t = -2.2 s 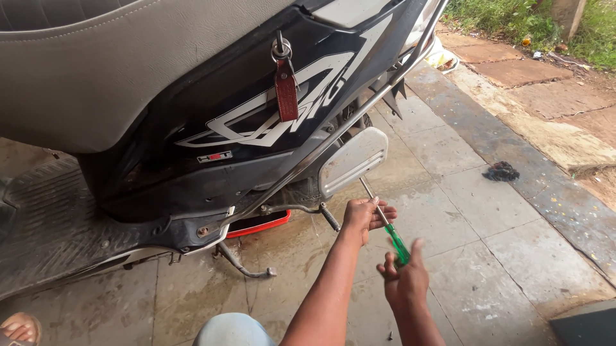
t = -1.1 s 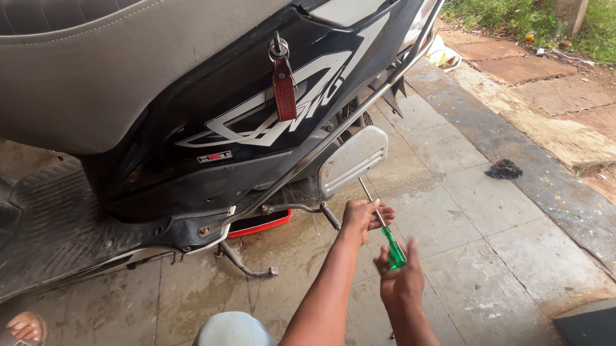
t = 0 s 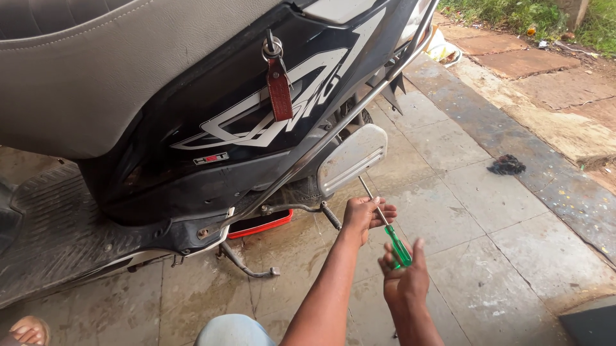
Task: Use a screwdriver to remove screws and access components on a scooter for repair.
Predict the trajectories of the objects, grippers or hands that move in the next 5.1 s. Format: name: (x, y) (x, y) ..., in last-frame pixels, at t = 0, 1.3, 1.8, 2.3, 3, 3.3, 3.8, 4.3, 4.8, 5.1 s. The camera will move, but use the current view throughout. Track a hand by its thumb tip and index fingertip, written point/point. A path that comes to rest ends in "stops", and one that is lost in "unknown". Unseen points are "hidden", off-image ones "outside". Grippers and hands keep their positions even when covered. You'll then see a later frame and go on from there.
left hand: (378, 199)/(384, 202) (374, 195)/(383, 200) (379, 196)/(384, 200) (381, 196)/(385, 203) (365, 192)/(381, 196) (348, 177)/(361, 175) (344, 162)/(353, 155) (336, 159)/(342, 154) stops
right hand: (410, 244)/(401, 240) (409, 240)/(401, 241) (396, 239)/(398, 232) (391, 238)/(396, 229) (399, 234)/(386, 231) (385, 237)/(393, 225) (385, 237)/(393, 225) (385, 238)/(393, 227) (396, 241)/(402, 231) (404, 240)/(411, 230)

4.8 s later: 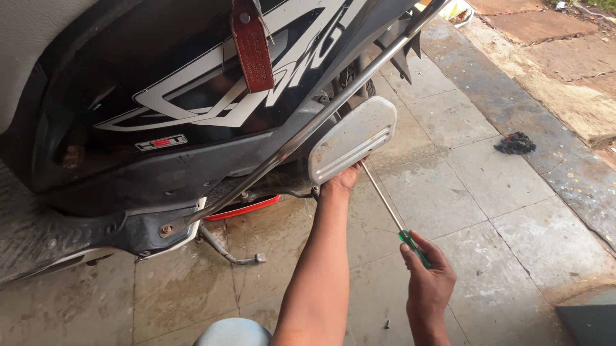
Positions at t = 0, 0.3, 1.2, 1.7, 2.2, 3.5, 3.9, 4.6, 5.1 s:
green-handled screwdriver: (396, 220) (404, 219) (529, 189) (493, 289) (508, 295) (537, 270) (435, 252) (364, 219) (283, 232)
left hand: (332, 138)/(342, 133) (332, 140)/(342, 133) (336, 151)/(349, 143) (371, 301)/(367, 302) (405, 269)/(393, 272) (322, 221)/(316, 201) (272, 203)/(268, 188) (287, 187)/(271, 147) (266, 180)/(256, 184)
right hand: (403, 247)/(410, 233) (413, 248)/(422, 234) (567, 225)/(570, 212) (532, 302)/(529, 285) (556, 325)/(549, 302) (594, 307)/(580, 279) (474, 277)/(469, 253) (392, 246)/(395, 231) (296, 267)/(299, 247)

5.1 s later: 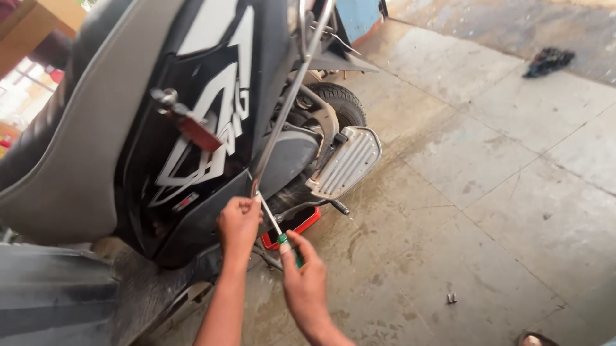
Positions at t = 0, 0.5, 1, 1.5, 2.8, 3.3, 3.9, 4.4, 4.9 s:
green-handled screwdriver: (276, 228) (275, 230) (270, 236) (261, 237) (264, 230) (264, 228) (261, 240) (273, 242) (282, 225)
left hand: (254, 195)/(251, 201) (257, 203)/(265, 211) (259, 206)/(265, 213) (254, 210)/(259, 219) (256, 205)/(263, 214) (255, 205)/(263, 213) (248, 214)/(254, 218) (260, 214)/(272, 216) (270, 206)/(285, 209)
right hand: (285, 250)/(290, 235) (288, 240)/(290, 227) (282, 255)/(283, 242) (273, 258)/(272, 248) (279, 254)/(276, 245) (281, 252)/(277, 244) (273, 251)/(268, 246) (283, 241)/(271, 234) (290, 236)/(288, 223)

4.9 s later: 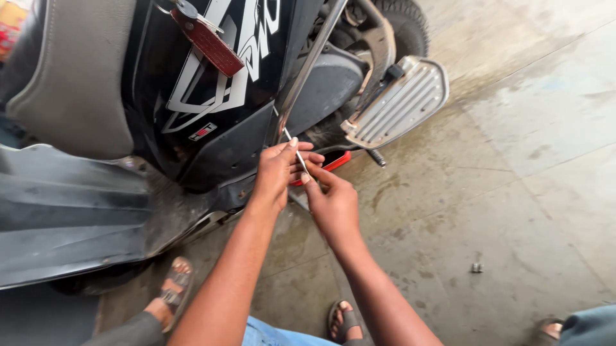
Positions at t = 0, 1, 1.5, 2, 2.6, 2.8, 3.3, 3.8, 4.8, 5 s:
green-handled screwdriver: (302, 162) (300, 155) (302, 155) (300, 153) (298, 152) (300, 147) (300, 151) (295, 150) (305, 145) (309, 151)
left hand: (291, 139)/(307, 145) (289, 129)/(308, 136) (296, 132)/(309, 139) (291, 126)/(307, 134) (294, 132)/(308, 137) (298, 131)/(312, 138) (300, 133)/(313, 140) (295, 131)/(309, 138) (301, 130)/(315, 135) (303, 131)/(314, 137)
right hand: (309, 175)/(309, 161) (303, 162)/(291, 164) (311, 165)/(298, 167) (312, 156)/(298, 157) (304, 160)/(289, 158) (302, 165)/(303, 156) (297, 170)/(296, 166) (300, 161)/(312, 153) (297, 166)/(299, 158) (299, 166)/(304, 161)

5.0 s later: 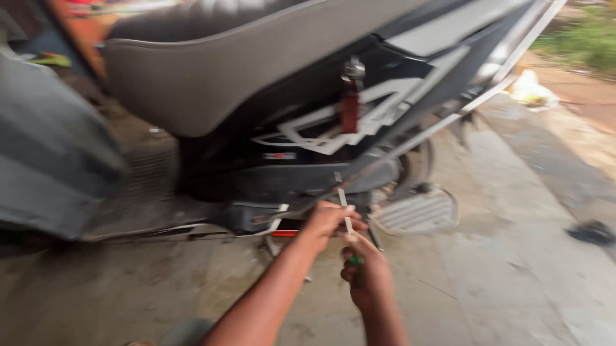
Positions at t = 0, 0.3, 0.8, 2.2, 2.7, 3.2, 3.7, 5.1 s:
left hand: (348, 208)/(351, 216) (351, 210)/(357, 220) (353, 208)/(358, 219) (351, 202)/(357, 214) (351, 201)/(355, 211) (352, 203)/(357, 213) (357, 211)/(363, 222) (355, 213)/(362, 225)
right hand: (343, 236)/(341, 232) (351, 240)/(343, 247) (347, 236)/(354, 231) (354, 237)/(363, 231) (352, 237)/(359, 233) (353, 238)/(349, 238) (353, 243)/(363, 238) (367, 257)/(360, 251)

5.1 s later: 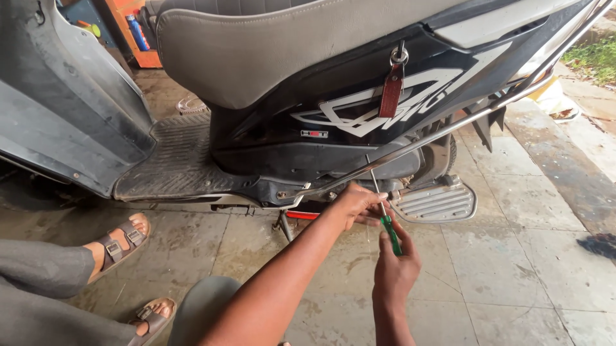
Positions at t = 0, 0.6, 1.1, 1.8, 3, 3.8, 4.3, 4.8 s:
green-handled screwdriver: (381, 207) (379, 211) (380, 211) (377, 212) (373, 219) (378, 219) (373, 221) (376, 235)
left hand: (381, 193)/(387, 206) (381, 191)/(385, 202) (378, 190)/(385, 202) (377, 191)/(382, 203) (375, 195)/(378, 208) (377, 196)/(384, 212) (375, 199)/(381, 214) (376, 215)/(382, 229)
right hand: (392, 231)/(384, 228) (412, 237)/(389, 229) (393, 235)/(384, 230) (397, 240)/(381, 238) (424, 233)/(397, 225) (369, 158)/(366, 143) (361, 148)/(365, 138) (355, 143)/(369, 135)

